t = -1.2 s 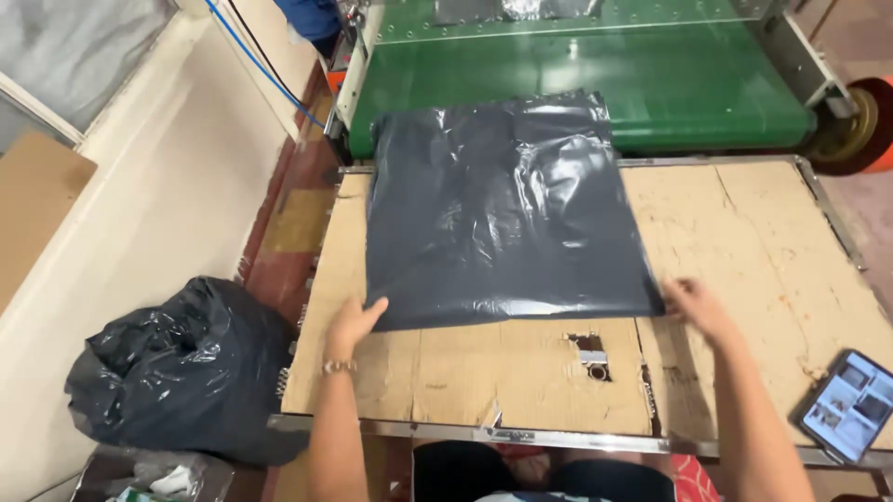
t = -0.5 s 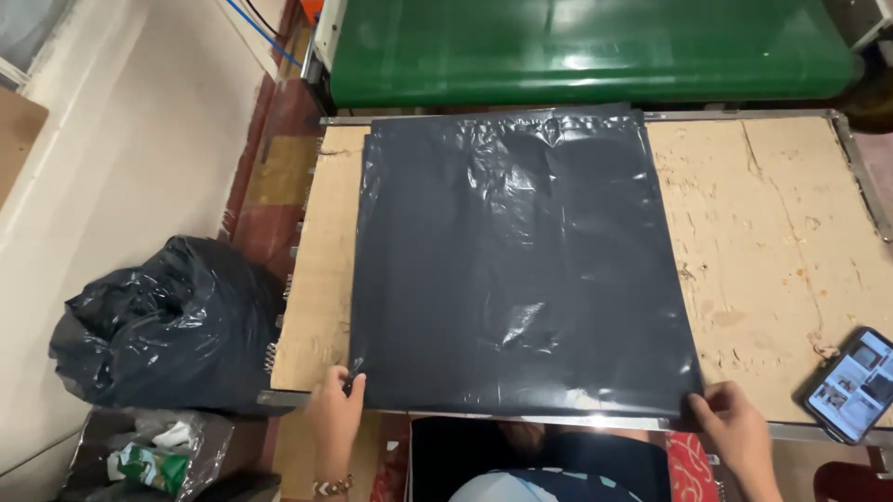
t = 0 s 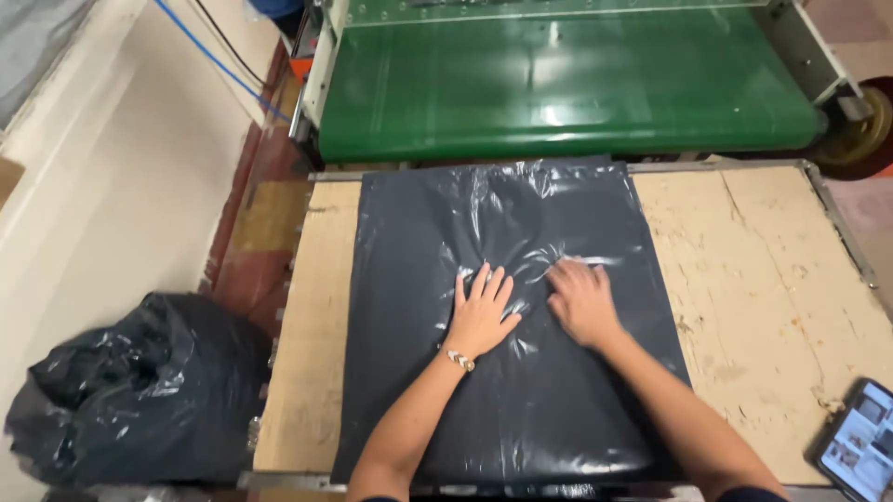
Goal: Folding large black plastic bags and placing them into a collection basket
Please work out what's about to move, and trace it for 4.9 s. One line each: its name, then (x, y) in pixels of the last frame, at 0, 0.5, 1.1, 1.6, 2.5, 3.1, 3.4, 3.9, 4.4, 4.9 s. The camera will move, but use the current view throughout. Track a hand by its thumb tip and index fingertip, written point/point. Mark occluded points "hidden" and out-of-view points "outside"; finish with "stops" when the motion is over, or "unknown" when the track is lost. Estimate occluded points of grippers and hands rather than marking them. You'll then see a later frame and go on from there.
black plastic bag: (509, 314) (500, 303) (519, 332) (505, 351) (512, 352) (504, 387) (506, 392) (517, 383) (522, 375) (526, 373)
left hand: (518, 319)/(510, 280) (521, 312)/(515, 274) (432, 275)/(425, 245) (345, 286)/(348, 269) (369, 244)/(370, 244) (345, 409)/(354, 420) (361, 445)/(374, 443) (486, 418)/(461, 375) (519, 361)/(500, 316) (425, 443)/(422, 426)
right hand: (552, 296)/(549, 268) (602, 208)/(630, 197) (644, 237)/(645, 227) (681, 264)/(674, 258) (624, 241)/(628, 229) (692, 406)/(694, 409) (677, 428)/(672, 413) (564, 396)/(583, 348) (527, 340)/(543, 302) (508, 427)/(518, 376)

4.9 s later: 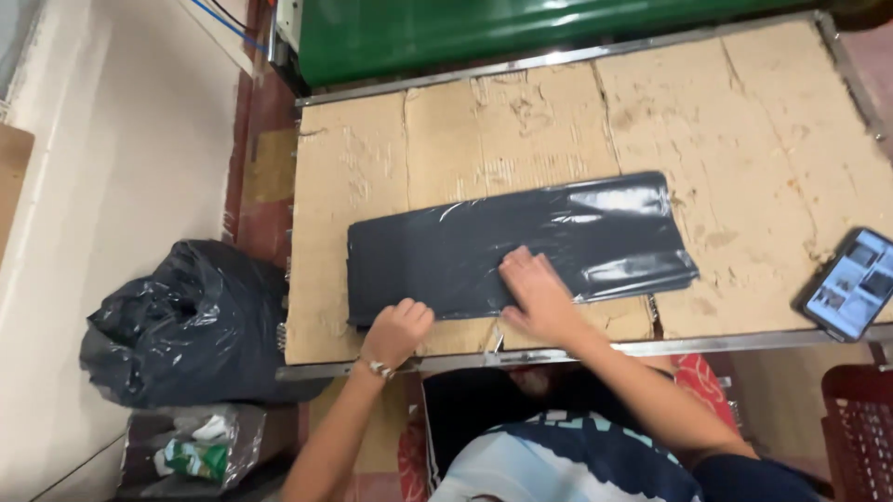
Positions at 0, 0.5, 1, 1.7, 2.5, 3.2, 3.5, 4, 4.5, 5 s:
black plastic bag: (516, 251) (576, 259) (582, 262) (612, 277) outside outside outside stops
left hand: (435, 332)/(430, 317) (493, 249)/(497, 271) (514, 247)/(501, 255) (606, 235)/(602, 223) (754, 276)/(763, 263) (659, 254)/(662, 243) (571, 225)/(571, 219) (512, 232)/(509, 230) stops
right hand: (508, 308)/(514, 262) (565, 322)/(554, 329) (593, 339)/(599, 331) (656, 335)/(679, 307) outside outside unknown

